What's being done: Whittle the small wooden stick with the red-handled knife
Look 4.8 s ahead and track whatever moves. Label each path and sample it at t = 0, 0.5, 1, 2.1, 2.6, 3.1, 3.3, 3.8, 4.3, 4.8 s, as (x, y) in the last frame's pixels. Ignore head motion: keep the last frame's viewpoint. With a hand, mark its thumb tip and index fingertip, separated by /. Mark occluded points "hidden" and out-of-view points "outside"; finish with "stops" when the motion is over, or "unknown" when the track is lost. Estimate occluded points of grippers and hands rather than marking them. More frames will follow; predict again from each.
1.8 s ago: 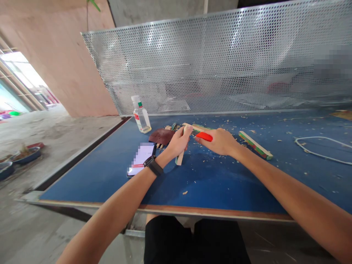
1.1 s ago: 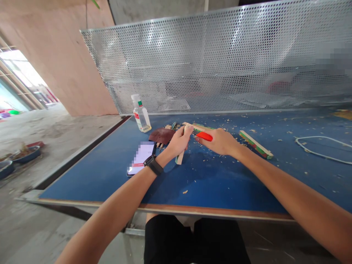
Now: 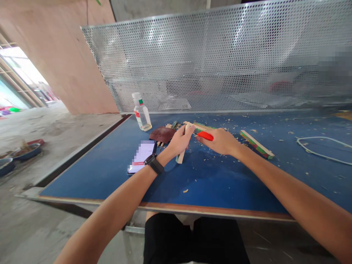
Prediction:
left hand: (194, 126)/(190, 135) (194, 126)/(190, 134) (194, 126)/(190, 134) (195, 126)/(190, 135) (195, 126)/(190, 134) (195, 122)/(189, 132) (199, 125)/(189, 132) (198, 126)/(190, 136) (198, 126)/(190, 137) (200, 132)/(191, 138)
right hand: (198, 138)/(202, 142) (198, 138)/(201, 143) (197, 138)/(203, 144) (198, 139)/(201, 142) (197, 138)/(202, 143) (197, 134)/(198, 134) (199, 129)/(199, 133) (198, 133)/(200, 137) (198, 132)/(202, 135) (199, 132)/(201, 139)

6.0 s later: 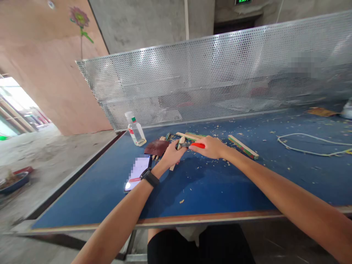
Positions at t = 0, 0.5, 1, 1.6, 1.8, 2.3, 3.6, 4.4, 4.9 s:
left hand: (187, 148)/(185, 147) (191, 142)/(185, 148) (188, 141)/(183, 146) (190, 141)/(182, 147) (191, 143)/(185, 147) (186, 137)/(182, 144) (189, 141)/(183, 146) stops
right hand: (189, 147)/(200, 153) (189, 147)/(200, 153) (187, 146)/(196, 150) (187, 147)/(194, 150) (188, 149)/(195, 154) (189, 140)/(193, 142) (188, 147)/(196, 152) (190, 141)/(197, 146) (189, 145)/(192, 144)

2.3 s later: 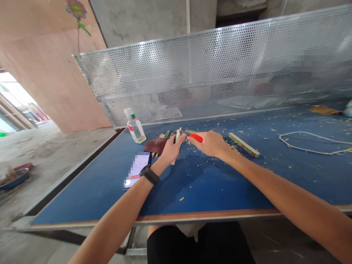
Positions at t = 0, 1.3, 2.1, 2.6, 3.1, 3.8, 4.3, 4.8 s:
red-handled knife: (194, 136) (196, 142) (197, 137) (197, 140) (198, 141) (199, 143) (195, 139) (197, 136)
left hand: (186, 134)/(182, 142) (189, 138)/(183, 144) (188, 137)/(183, 142) (189, 136)/(181, 142) (193, 139)/(184, 140) (195, 141)/(186, 142) (190, 136)/(183, 141) (190, 136)/(183, 139)
right hand: (189, 138)/(193, 139) (188, 144)/(196, 149) (190, 139)/(197, 144) (189, 142)/(192, 142) (190, 146)/(196, 149) (191, 147)/(202, 152) (188, 143)/(191, 138) (190, 138)/(198, 143)

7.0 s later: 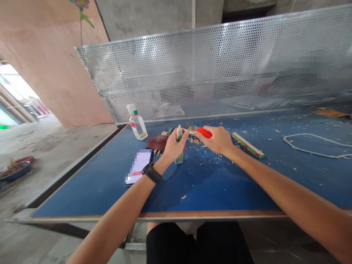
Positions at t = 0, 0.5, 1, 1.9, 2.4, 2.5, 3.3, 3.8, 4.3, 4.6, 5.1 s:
red-handled knife: (202, 132) (200, 137) (199, 138) (197, 137) (197, 139) (197, 135) (199, 139) (198, 136) (199, 140) (199, 139) (200, 133)
right hand: (194, 132)/(203, 139) (191, 139)/(197, 142) (190, 139)/(193, 142) (189, 140)/(192, 142) (188, 142)/(193, 143) (190, 137)/(196, 141) (190, 142)/(197, 146) (192, 137)/(199, 143) (191, 142)/(197, 147) (191, 141)/(195, 144) (193, 135)/(200, 141)

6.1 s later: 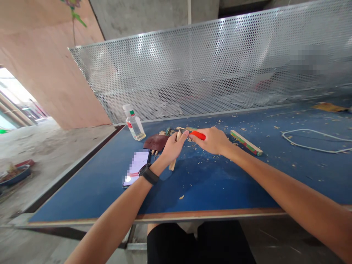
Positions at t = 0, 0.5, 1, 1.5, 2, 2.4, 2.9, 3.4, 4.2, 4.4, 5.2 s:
right hand: (190, 136)/(195, 141) (189, 140)/(197, 147) (189, 140)/(195, 142) (190, 140)/(196, 144) (188, 144)/(198, 149) stops

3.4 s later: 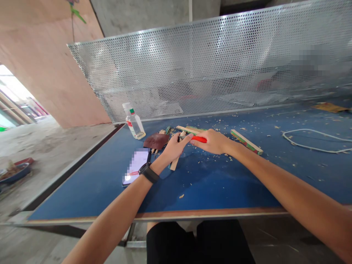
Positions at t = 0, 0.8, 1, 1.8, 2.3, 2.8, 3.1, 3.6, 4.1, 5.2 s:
small wooden stick: (178, 151) (177, 150) (177, 152) (177, 149) (177, 148) (177, 143) (177, 144) (178, 142) (176, 139) (176, 144)
left hand: (193, 135)/(185, 141) (192, 133)/(185, 141) (193, 135)/(186, 142) (192, 134)/(185, 137) (192, 134)/(188, 139) (192, 133)/(185, 139) (190, 132)/(183, 141) (192, 133)/(184, 139) (187, 131)/(180, 137) (191, 135)/(183, 140)
right hand: (190, 142)/(200, 148) (189, 143)/(199, 149) (191, 140)/(200, 146) (189, 141)/(198, 146) (192, 136)/(196, 140) (189, 140)/(195, 142) (190, 139)/(192, 137) (189, 141)/(194, 142) (189, 137)/(193, 140) (190, 141)/(191, 139)

